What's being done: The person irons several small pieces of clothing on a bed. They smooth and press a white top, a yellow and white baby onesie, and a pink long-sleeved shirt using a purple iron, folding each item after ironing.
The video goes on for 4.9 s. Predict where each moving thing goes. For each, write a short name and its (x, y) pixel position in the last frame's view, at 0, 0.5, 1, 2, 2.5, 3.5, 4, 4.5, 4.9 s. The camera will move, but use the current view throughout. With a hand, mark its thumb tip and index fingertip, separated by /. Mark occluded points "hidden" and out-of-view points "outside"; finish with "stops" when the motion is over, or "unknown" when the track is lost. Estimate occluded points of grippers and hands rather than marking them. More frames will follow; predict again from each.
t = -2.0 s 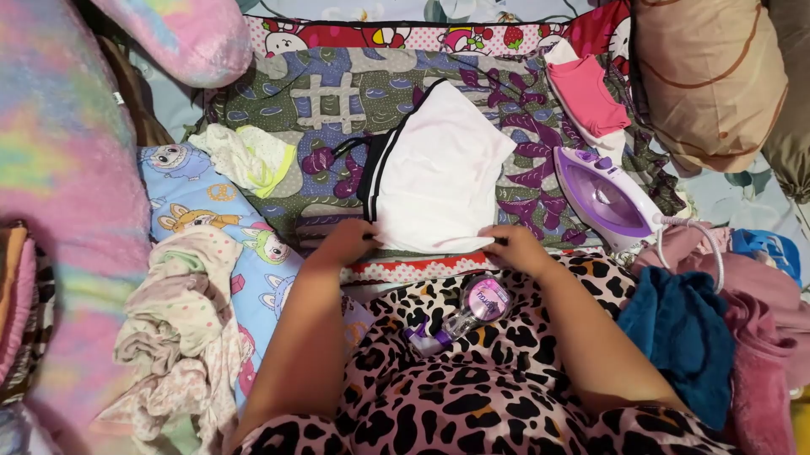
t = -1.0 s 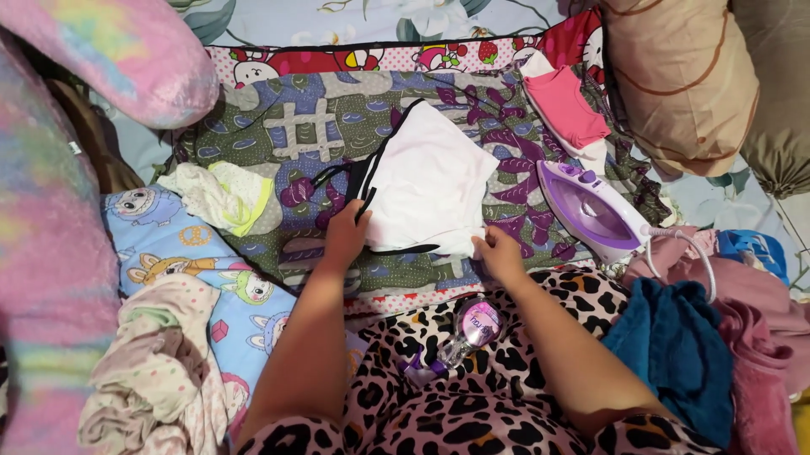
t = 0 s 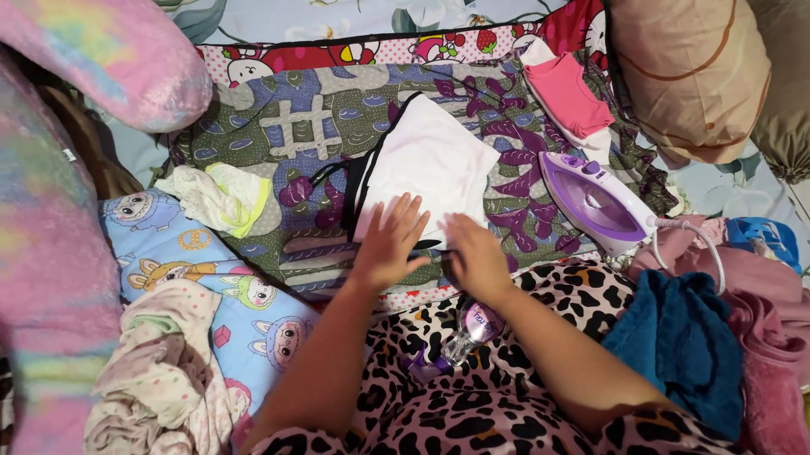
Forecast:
white garment with black trim: (421, 174) (426, 181) (429, 191) (425, 195) stops
left hand: (428, 259)/(429, 213) (389, 236)/(402, 217) (407, 220)/(388, 229) (408, 211)/(402, 212) (390, 203)/(385, 203) (377, 213)/(370, 207) (391, 210)/(388, 207) (392, 178)/(392, 180) (390, 165)/(385, 168)
right hand: (449, 254)/(443, 228) (461, 249)/(446, 228) (482, 211)/(469, 201) (453, 222)/(457, 220) (460, 222)/(464, 220) (444, 224)/(454, 230) (454, 221)/(451, 217) (466, 202)/(468, 196) (467, 197)/(476, 194)

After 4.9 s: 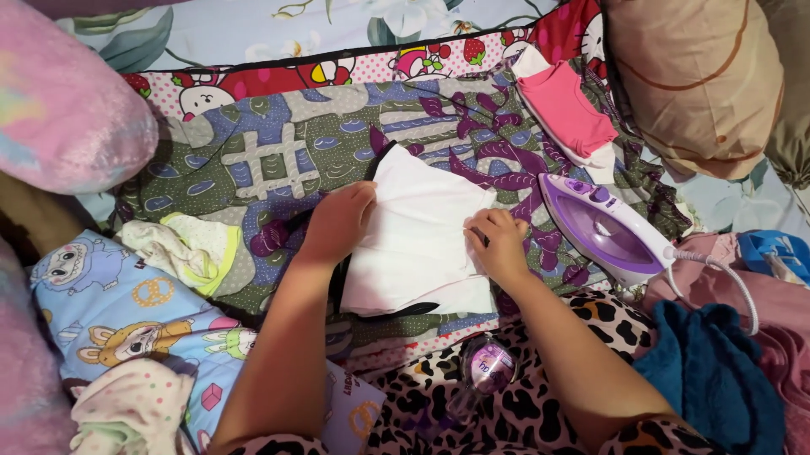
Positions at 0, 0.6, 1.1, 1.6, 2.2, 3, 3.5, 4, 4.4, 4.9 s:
white garment with black trim: (418, 235) (416, 235) (415, 238) (416, 239) (420, 246) (421, 249) (420, 254) (416, 257) (412, 261) (419, 257)
left hand: (374, 201)/(369, 205) (364, 205)/(375, 193) (370, 208)/(367, 208) (369, 207)/(363, 195) (370, 186)/(373, 171) (371, 182)/(396, 149) (376, 195)/(381, 193) (361, 263)/(370, 256) (418, 269)/(406, 221) (409, 245)/(396, 204)
right hand: (463, 230)/(473, 227) (462, 234)/(462, 224) (462, 236)/(462, 234) (461, 229)/(460, 223) (474, 209)/(472, 204) (480, 198)/(477, 195) (488, 224)/(484, 215) (475, 262)/(474, 249) (453, 251)/(445, 225) (476, 228)/(475, 204)

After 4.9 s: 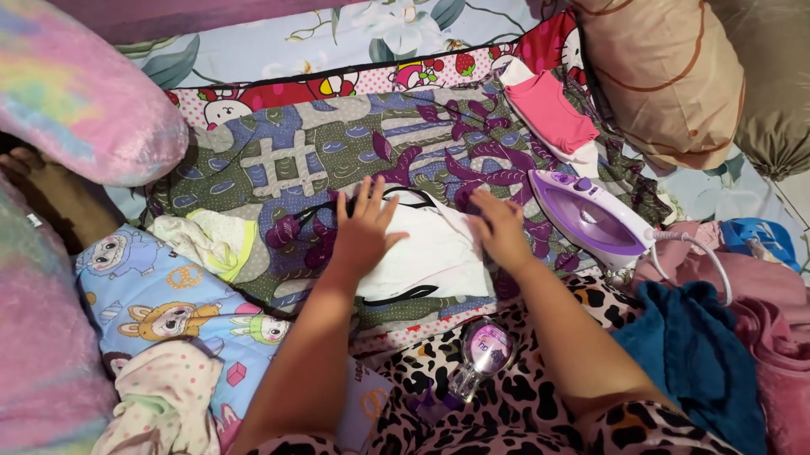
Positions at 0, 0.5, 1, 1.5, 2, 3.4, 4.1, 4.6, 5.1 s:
purple and white iron: (589, 217) (589, 217) (578, 212) (395, 224) (376, 220) (501, 218) (553, 199) (553, 204) (548, 205)
left hand: (410, 234)/(397, 197) (412, 250)/(405, 208) (368, 233)/(351, 217) (387, 278)/(362, 246) (344, 233)/(342, 252) (388, 228)/(388, 203) (370, 200)/(377, 197) (365, 204)/(372, 208) (419, 254)/(415, 212)
right hand: (471, 218)/(470, 196) (449, 247)/(452, 214) (570, 212)/(588, 192) (399, 233)/(406, 214) (379, 224)/(387, 210) (508, 223)/(519, 208) (496, 210)/(516, 180) (467, 235)/(474, 242) (551, 204)/(572, 200)

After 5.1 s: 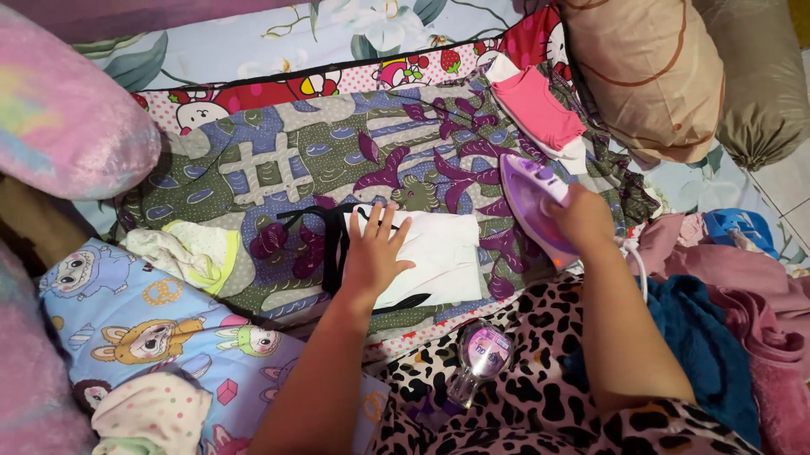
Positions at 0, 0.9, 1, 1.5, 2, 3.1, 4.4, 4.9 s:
white garment with black trim: (410, 258) (410, 258) (410, 258) (400, 254) (386, 250) (379, 256) stops
purple and white iron: (542, 209) (540, 212) (545, 213) (545, 213) (545, 213) (545, 213) (408, 240) (378, 290)
left hand: (413, 264)/(407, 221) (423, 255)/(387, 216) (443, 251)/(407, 214) (466, 268)/(446, 226) (341, 220)/(387, 209) (404, 254)/(378, 216) (371, 297)/(371, 281) (300, 251)/(308, 240)
right hand: (545, 208)/(565, 203) (537, 215)/(558, 171) (503, 224)/(518, 191) (455, 245)/(464, 244) (392, 230)/(400, 229) (416, 235)/(432, 185) (422, 237)/(436, 225) (392, 282)/(403, 271)

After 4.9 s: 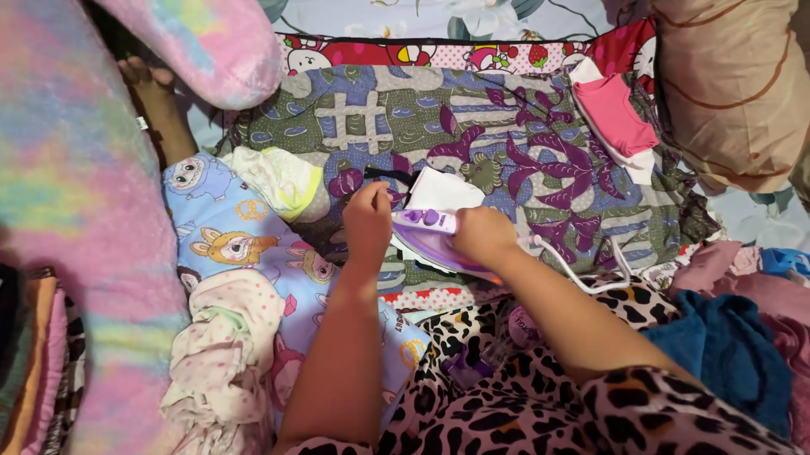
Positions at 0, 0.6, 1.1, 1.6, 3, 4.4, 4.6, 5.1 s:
white garment with black trim: (439, 212) (439, 212) (446, 221) (458, 169) (458, 223) outside outside outside
purple and white iron: (443, 240) (493, 237) (551, 207) (562, 208) (532, 238) (580, 236) stops
left hand: (379, 192)/(386, 185) (404, 200)/(409, 195) (442, 222)/(404, 208) (452, 210)/(449, 199) (446, 228)/(424, 216) outside outside outside/(130, 435)
right hand: (453, 239)/(464, 233) (513, 243)/(520, 235) (557, 218)/(572, 213) (566, 212)/(581, 209) (549, 242)/(544, 234) outside outside outside

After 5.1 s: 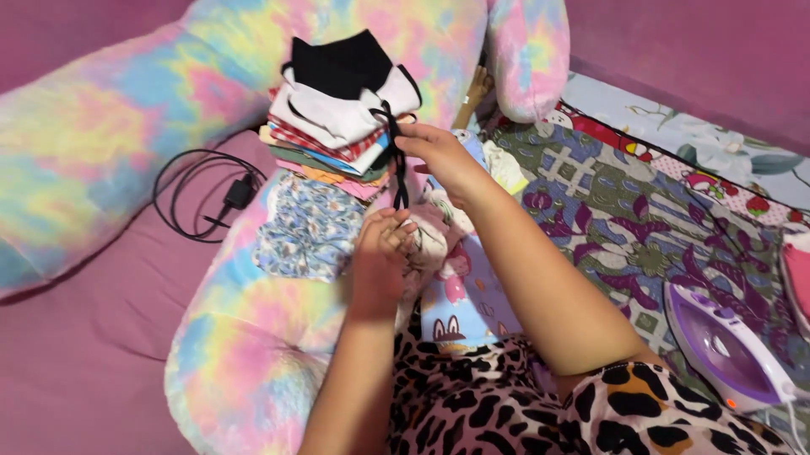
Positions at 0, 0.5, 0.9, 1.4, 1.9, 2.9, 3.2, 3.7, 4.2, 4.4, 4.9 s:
small yellow and white baby garment: (504, 168) (504, 168) (504, 168) (504, 168) (504, 168) (560, 227) (642, 290) (662, 319) (673, 303) (679, 297) (699, 340)
cream and pink dotted garment: (433, 234) (433, 234) (416, 246) (416, 241) (432, 255) (449, 239) (467, 250) (470, 264) stops
left hand: (388, 223)/(392, 214) (450, 242)/(455, 238) (425, 246)/(432, 225) (428, 253)/(425, 231) (494, 269)/(500, 245) (509, 274)/(501, 246) (549, 315)/(538, 308) (563, 346)/(539, 323) (612, 262)/(617, 263) (600, 250)/(605, 254) (708, 397)/(689, 318)
right hand: (396, 139)/(397, 127) (509, 297)/(503, 275) (530, 305)/(523, 291) (514, 301)/(516, 289) (552, 296)/(555, 300) (572, 229)/(579, 219) (647, 294)/(649, 282) (695, 308)/(689, 298) (734, 322)/(739, 312) (748, 323)/(753, 311) (702, 319)/(713, 296)

